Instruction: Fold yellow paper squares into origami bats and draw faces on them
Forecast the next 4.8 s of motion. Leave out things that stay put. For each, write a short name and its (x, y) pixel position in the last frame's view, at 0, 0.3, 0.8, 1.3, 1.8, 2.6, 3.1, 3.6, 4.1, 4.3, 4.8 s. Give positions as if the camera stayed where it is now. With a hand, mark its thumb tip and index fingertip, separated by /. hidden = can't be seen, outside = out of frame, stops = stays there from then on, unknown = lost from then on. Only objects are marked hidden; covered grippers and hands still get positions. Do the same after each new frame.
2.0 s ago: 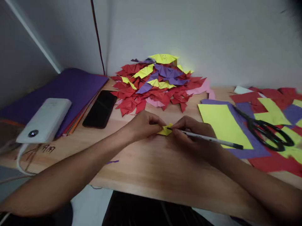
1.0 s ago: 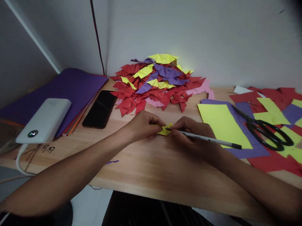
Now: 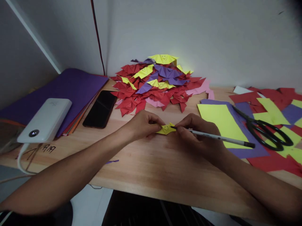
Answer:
yellow origami bat: (167, 130) (166, 130) (167, 130) (169, 128) (167, 122) hidden (155, 68) (165, 84) (167, 105) stops
white pen with black cap: (213, 136) (211, 136) (209, 136) (201, 135) (207, 138) (222, 87) (181, 77) (187, 73) (211, 92) (215, 92) (219, 86)
left hand: (160, 129)/(166, 129) (161, 129)/(166, 128) (161, 130)/(166, 129) (163, 128)/(168, 127) (161, 119)/(164, 116) (155, 106)/(157, 110) (156, 111)/(159, 113) (157, 111)/(159, 114) (157, 113)/(160, 114) (157, 115)/(162, 116) (168, 123)/(176, 110)
right hand: (179, 129)/(178, 130) (178, 130)/(177, 131) (177, 130)/(177, 131) (177, 122)/(175, 117) (181, 121)/(182, 121) (193, 77)/(190, 78) (175, 74)/(174, 75) (182, 70)/(183, 73) (209, 89)/(206, 87) (215, 90)/(215, 86) (218, 92)/(219, 85)

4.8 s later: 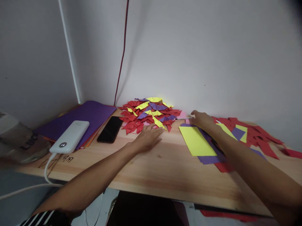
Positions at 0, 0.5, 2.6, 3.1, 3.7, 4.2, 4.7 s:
yellow paper sheet: (197, 141) (194, 139) (164, 149) (162, 146) (154, 156) (155, 153) (153, 153)
left hand: (160, 140)/(165, 130) (160, 138)/(164, 135) (159, 134)/(157, 136) (159, 136)/(161, 132) (159, 144)/(163, 140) (160, 162)/(157, 155) (154, 164)/(158, 154)
right hand: (192, 119)/(192, 115) (197, 149)/(199, 150) (173, 145)/(173, 150) (173, 137)/(171, 142) (172, 147)/(165, 149) (168, 157)/(165, 159) (162, 152)/(167, 155)

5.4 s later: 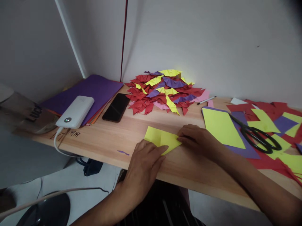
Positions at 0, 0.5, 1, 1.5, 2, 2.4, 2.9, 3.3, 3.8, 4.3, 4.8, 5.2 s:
yellow paper sheet: (161, 141) (161, 140) (161, 140) (161, 140) (160, 140) (161, 141) (163, 138) (163, 138) (162, 141) (166, 151) (171, 153) (168, 158)
left hand: (163, 157)/(169, 149) (158, 155)/(166, 147) (155, 154)/(165, 147) (155, 155)/(164, 148) (154, 159)/(165, 149) (156, 162)/(170, 151) (157, 163)/(170, 153) (155, 162)/(172, 150) (145, 170)/(162, 157) (165, 188)/(172, 169) (166, 192)/(176, 173) (159, 196)/(176, 182)
right hand: (178, 137)/(180, 141) (178, 136)/(181, 140) (177, 136)/(182, 139) (177, 136)/(183, 140) (178, 136)/(183, 140) (179, 134)/(184, 138) (176, 161)/(167, 150) (174, 177)/(168, 149) (179, 170)/(173, 147) (186, 186)/(181, 163) (173, 195)/(171, 166) (199, 204)/(197, 174)

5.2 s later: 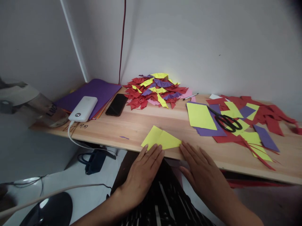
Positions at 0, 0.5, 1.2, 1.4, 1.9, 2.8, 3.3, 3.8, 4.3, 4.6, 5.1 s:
yellow paper sheet: (159, 139) (158, 141) (157, 145) (156, 144) (155, 147) (169, 163) (164, 147) (160, 145) (160, 147) (161, 148) (160, 143)
left hand: (153, 165)/(164, 153) (154, 169)/(164, 156) (149, 163)/(156, 156) (150, 160)/(156, 155) (155, 153)/(157, 156) (150, 165)/(157, 165) (143, 143)/(144, 136) (149, 141)/(151, 147) (148, 140)/(153, 143) (144, 138)/(150, 140) (148, 141)/(150, 145)
right hand: (181, 167)/(180, 148) (159, 161)/(157, 142) (175, 162)/(165, 150) (165, 160)/(159, 153) (163, 153)/(159, 155) (190, 152)/(176, 177) (170, 150)/(173, 160) (169, 150)/(171, 157) (167, 149)/(172, 158) (167, 149)/(172, 158) (166, 153)/(165, 158)

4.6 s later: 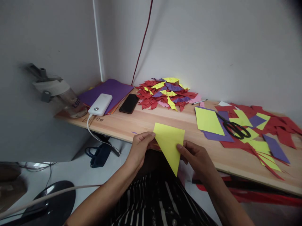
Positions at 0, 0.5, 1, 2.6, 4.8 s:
yellow paper sheet: (171, 143) (171, 138) (174, 139) (163, 119) (150, 114)
left hand: (156, 133)/(161, 136) (161, 135)/(162, 140) (171, 146)/(169, 153) (159, 120)/(159, 116) (147, 115)/(145, 109)
right hand: (177, 145)/(180, 154) (176, 147)/(174, 153) (167, 150)/(165, 158) (187, 150)/(183, 158) unknown

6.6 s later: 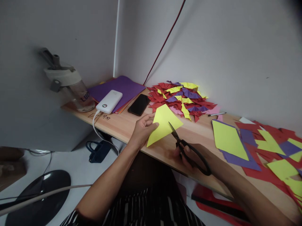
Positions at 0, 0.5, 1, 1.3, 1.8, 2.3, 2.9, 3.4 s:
yellow paper sheet: (164, 123) (165, 123) (164, 123) (164, 123) (166, 125) (167, 126) stops
left hand: (160, 124)/(158, 114) (160, 124)/(159, 115) (160, 124)/(159, 115) (161, 124)/(159, 115) (163, 126)/(162, 116) (164, 128)/(164, 117) (166, 131)/(167, 118) (166, 131)/(167, 119)
right hand: (181, 146)/(177, 158) (180, 145)/(176, 159) (179, 147)/(178, 157) (177, 148)/(182, 159) (182, 150)/(190, 164) (183, 148)/(188, 165) (179, 149)/(184, 160) (180, 148)/(186, 159)

